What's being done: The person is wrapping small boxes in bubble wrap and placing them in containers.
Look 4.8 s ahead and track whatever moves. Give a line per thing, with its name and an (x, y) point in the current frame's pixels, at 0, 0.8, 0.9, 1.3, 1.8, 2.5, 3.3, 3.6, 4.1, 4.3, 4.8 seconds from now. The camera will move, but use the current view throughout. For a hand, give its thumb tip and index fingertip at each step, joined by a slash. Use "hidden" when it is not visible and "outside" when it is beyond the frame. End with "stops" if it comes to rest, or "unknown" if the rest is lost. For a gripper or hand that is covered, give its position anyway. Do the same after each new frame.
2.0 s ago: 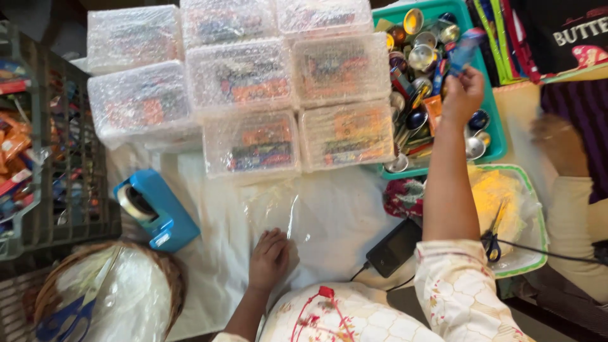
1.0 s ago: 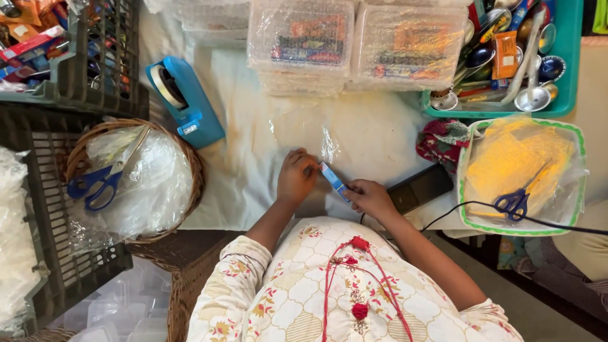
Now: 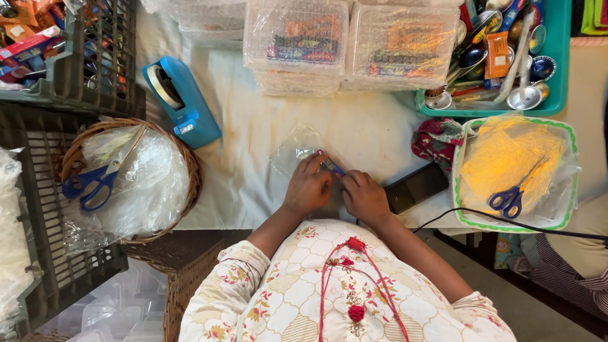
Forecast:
small blue and red toothpaste box: (333, 166) (324, 155) (323, 152) (322, 151) (321, 144) (317, 136) stops
small clear plastic bag: (302, 155) (303, 153) (303, 151) (304, 151) (306, 146) (308, 147) (308, 147) (308, 147) (308, 147) (308, 147) (305, 142)
left hand: (325, 186)/(325, 184) (321, 185)/(324, 186) (319, 186)/(324, 186) (320, 177)/(310, 147) (322, 185)/(311, 146) (319, 189)/(310, 148) (319, 189)/(312, 148) (319, 188)/(313, 148) (318, 191)/(312, 150) (318, 181)/(318, 158) (313, 176)/(315, 169)
right hand: (344, 192)/(341, 181) (346, 181)/(343, 175) (347, 179)/(344, 174) (342, 170)/(339, 156) (341, 161)/(343, 164) (427, 97)/(432, 93) (409, 83)/(422, 91) (494, 36)/(496, 48) (450, 85)/(472, 48) (458, 93)/(462, 71) (481, 77)/(492, 69)

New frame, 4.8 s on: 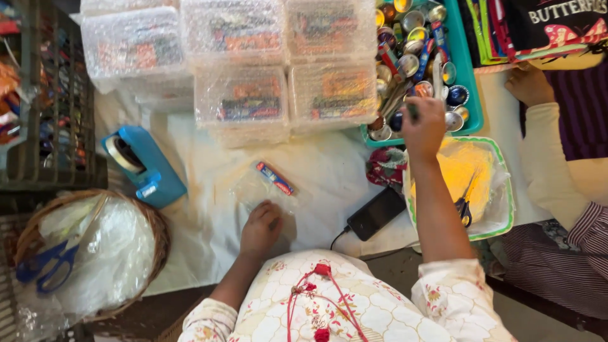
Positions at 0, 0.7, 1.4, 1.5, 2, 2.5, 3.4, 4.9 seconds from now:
small dark green box: (413, 112) (314, 218) (312, 213) (310, 212) (305, 216) (301, 206) (267, 190) (268, 183)
small orange packet: (423, 91) (423, 91) (423, 91) (423, 91) (423, 91) (423, 91) (423, 91) (322, 209)
left hand: (278, 220)/(279, 213) (279, 212)/(278, 211) (281, 216)/(279, 212) (281, 216)/(279, 213) (280, 228)/(265, 200) (283, 231)/(258, 195) (286, 232)/(263, 196) (270, 232)/(259, 213)
right hand: (403, 110)/(409, 103) (325, 223)/(333, 219) (323, 220)/(332, 218) (320, 218)/(330, 216) (313, 230)/(318, 220) (308, 222)/(315, 216) (288, 205)/(280, 184) (333, 204)/(332, 204)

